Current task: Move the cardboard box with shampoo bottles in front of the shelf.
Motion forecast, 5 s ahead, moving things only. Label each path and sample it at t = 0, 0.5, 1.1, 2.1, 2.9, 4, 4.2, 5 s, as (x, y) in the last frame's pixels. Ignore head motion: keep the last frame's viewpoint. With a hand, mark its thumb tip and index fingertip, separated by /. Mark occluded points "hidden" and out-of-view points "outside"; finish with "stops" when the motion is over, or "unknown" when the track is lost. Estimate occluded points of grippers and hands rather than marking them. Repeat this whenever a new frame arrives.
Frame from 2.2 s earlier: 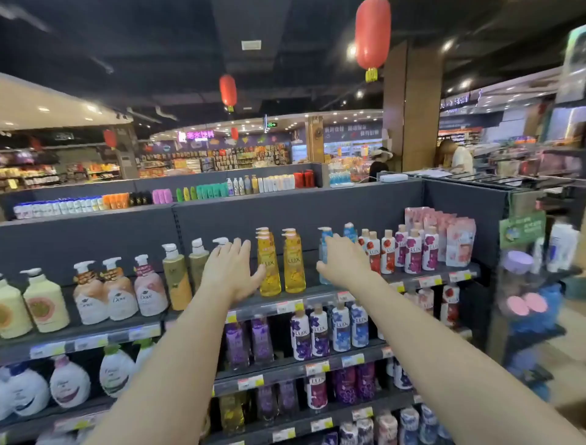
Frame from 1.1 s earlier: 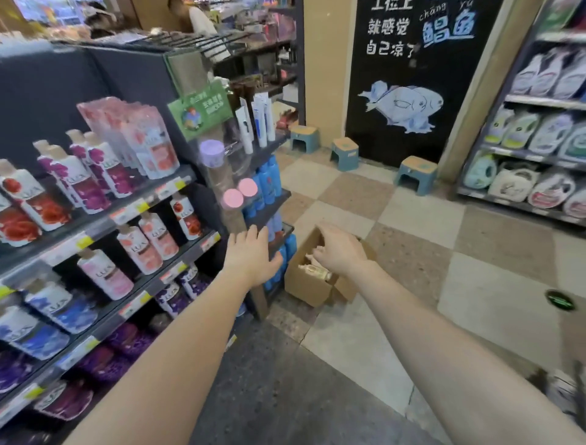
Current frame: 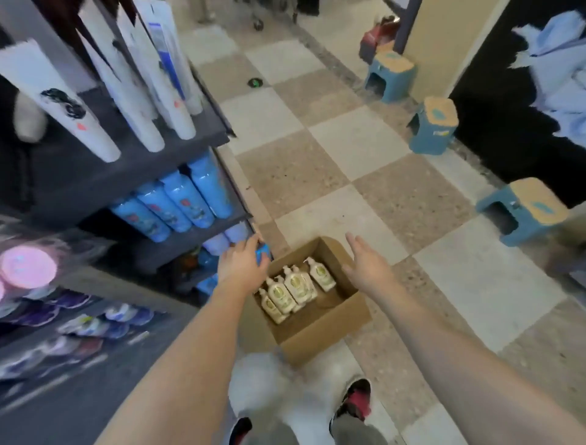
open cardboard box: (305, 301) (305, 301) (300, 293) (303, 299) (300, 342) outside outside outside
cream pump shampoo bottle with green label: (296, 286) (296, 286) (295, 285) (297, 290) (290, 324) outside outside outside
cream pump shampoo bottle with green label: (280, 296) (280, 296) (279, 296) (280, 302) (262, 341) outside outside outside
cream pump shampoo bottle with green label: (308, 284) (308, 284) (305, 278) (306, 285) (310, 320) outside outside outside
cream pump shampoo bottle with green label: hidden hidden (285, 284) (286, 291) (276, 329) outside outside outside
cream pump shampoo bottle with green label: (321, 274) (321, 274) (319, 275) (321, 280) (327, 304) outside outside outside
cream pump shampoo bottle with green label: (271, 308) (271, 308) (274, 301) (274, 308) (253, 360) outside outside outside
left hand: (263, 255)/(254, 240) (258, 282)/(243, 273) (263, 298)/(247, 292) (259, 310)/(247, 296) (224, 371)/(204, 345) outside outside outside
right hand: (344, 260)/(349, 229) (327, 259)/(329, 238) (326, 269)/(329, 250) (338, 270)/(333, 252) (355, 292)/(348, 264) outside outside outside

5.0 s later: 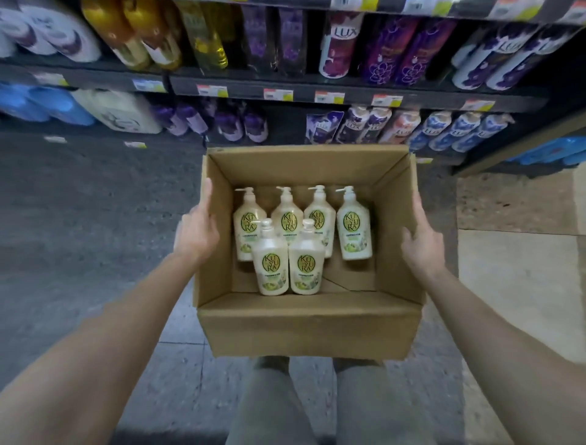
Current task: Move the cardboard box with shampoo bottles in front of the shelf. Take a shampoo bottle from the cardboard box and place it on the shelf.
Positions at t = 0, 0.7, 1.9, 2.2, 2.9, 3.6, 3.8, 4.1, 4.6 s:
open cardboard box: (309, 248) (285, 223) (283, 207) stops
cream pump shampoo bottle with green label: (307, 263) (281, 232) (284, 213) (284, 213) (283, 215) (265, 153) (221, 101) outside hidden
cream pump shampoo bottle with green label: (271, 262) (258, 234) (264, 217) (264, 217) (264, 217) (264, 217) (264, 217) (264, 217) hidden
cream pump shampoo bottle with green label: (320, 223) (288, 206) (288, 193) (288, 193) (288, 193) (288, 193) (288, 193) (288, 193) hidden
cream pump shampoo bottle with green label: (287, 220) (270, 207) (274, 194) (274, 194) (274, 194) (274, 194) (274, 194) (274, 194) hidden
cream pump shampoo bottle with green label: (353, 228) (310, 210) (312, 197) (312, 197) (312, 197) (312, 197) (312, 197) (312, 197) hidden
cream pump shampoo bottle with green label: (248, 227) (246, 211) (254, 195) (254, 195) (254, 195) (254, 195) (254, 195) (254, 195) hidden
left hand: (210, 220)/(206, 176) (224, 203)/(223, 179) (261, 196)/(254, 183) (262, 205)/(254, 190) (267, 209)/(260, 192) (235, 149)/(220, 118) (179, 101)/(156, 54) outside unknown
right hand: (407, 229)/(423, 189) (338, 214)/(343, 189) (313, 201)/(319, 193) (288, 214)/(301, 207) (279, 219)/(293, 209) (258, 160)/(273, 142) (211, 111)/(231, 82) outside unknown

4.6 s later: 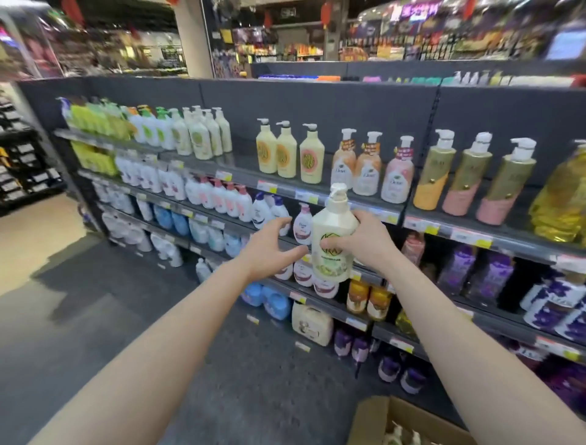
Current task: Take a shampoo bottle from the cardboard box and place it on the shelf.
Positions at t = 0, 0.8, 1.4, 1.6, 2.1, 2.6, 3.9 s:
cream pump shampoo bottle with green label: (333, 240) (228, 176) (231, 143) (233, 141) (231, 141) (233, 141) (238, 142)
left hand: (307, 247)/(290, 217) (204, 186)/(199, 172) (205, 151)/(203, 143) (209, 148)/(211, 140) (213, 150)/(219, 143) (218, 150)/(224, 143) (218, 155)/(224, 148)
right hand: (320, 243)/(338, 220) (216, 175)/(236, 162) (222, 143)/(236, 135) (228, 143)/(240, 135) (231, 143)/(242, 132) (235, 142)/(246, 131) (244, 152)/(254, 134)

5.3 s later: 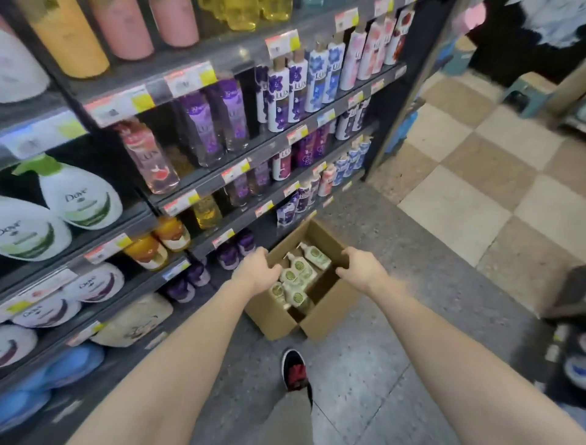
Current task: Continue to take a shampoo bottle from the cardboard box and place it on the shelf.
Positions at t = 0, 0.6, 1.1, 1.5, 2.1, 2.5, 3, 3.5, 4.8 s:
cream pump shampoo bottle with green label: (298, 298) (298, 298) (298, 298) (299, 297) (302, 293) (301, 284) (285, 258) (277, 241) hidden
cream pump shampoo bottle with green label: (303, 269) (303, 269) (303, 269) (303, 269) (301, 267) (304, 262) (303, 227) (321, 173) hidden
left hand: (279, 265)/(266, 252) (296, 253)/(288, 263) (296, 282)/(284, 285) (301, 292)/(282, 296) (309, 290)/(291, 292) (308, 280)/(291, 280) (291, 255)/(273, 253) (287, 238)/(254, 227) unknown
right hand: (338, 268)/(343, 255) (326, 226)/(331, 229) (311, 254)/(313, 253) (302, 270)/(309, 267) (298, 276)/(304, 266) (303, 271)/(302, 263) (306, 240)/(299, 231) (310, 200)/(295, 180) unknown

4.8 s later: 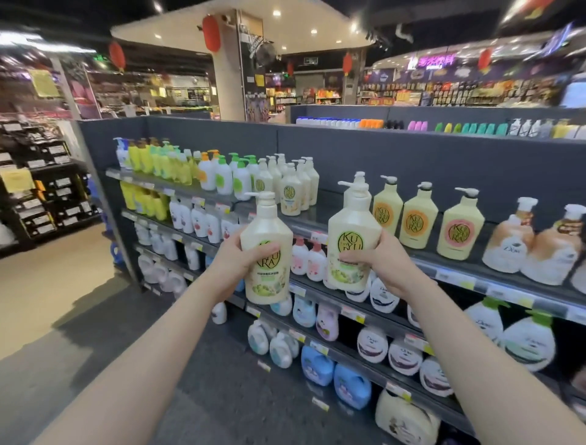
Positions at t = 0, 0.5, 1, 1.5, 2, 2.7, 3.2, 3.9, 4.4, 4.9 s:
cream pump shampoo bottle with green label: (266, 256) (266, 195) (267, 186) (270, 185) (278, 191) (289, 186) (301, 188) (304, 182) (312, 186) (313, 185)
cream pump shampoo bottle with green label: (353, 244) (313, 189) (299, 180) (303, 186) (311, 180) (313, 168) stops
left hand: (281, 249)/(271, 234) (276, 195)/(276, 186) (279, 192)/(284, 182) (283, 195)/(288, 183) (288, 204)/(294, 191) (302, 201)/(307, 186) (314, 199)/(317, 187) (310, 199)/(307, 184) (300, 209)/(302, 201) (295, 210)/(297, 202)
right hand: (339, 260)/(348, 232) (311, 202)/(320, 191) (298, 195)/(316, 187) (306, 201)/(319, 190) (315, 195)/(325, 187) (318, 199)/(333, 199) (306, 208)/(317, 192) (310, 202)/(323, 190) (315, 199)/(328, 189) (317, 198)/(331, 188)

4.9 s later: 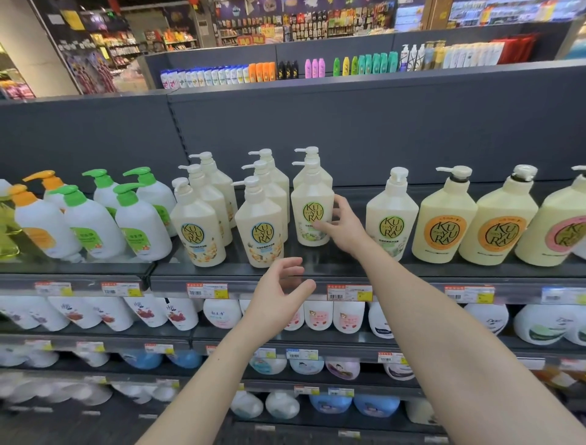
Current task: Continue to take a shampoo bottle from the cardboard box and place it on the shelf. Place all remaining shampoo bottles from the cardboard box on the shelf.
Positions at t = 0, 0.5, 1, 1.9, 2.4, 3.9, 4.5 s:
cream pump shampoo bottle with green label: (312, 209) (315, 211) (322, 228) hidden hidden hidden hidden
left hand: (310, 280)/(302, 257) (316, 288)/(306, 264) (358, 341)/(346, 299) outside outside outside outside
right hand: (313, 225)/(325, 198) (320, 241)/(334, 220) (414, 336)/(410, 308) unknown

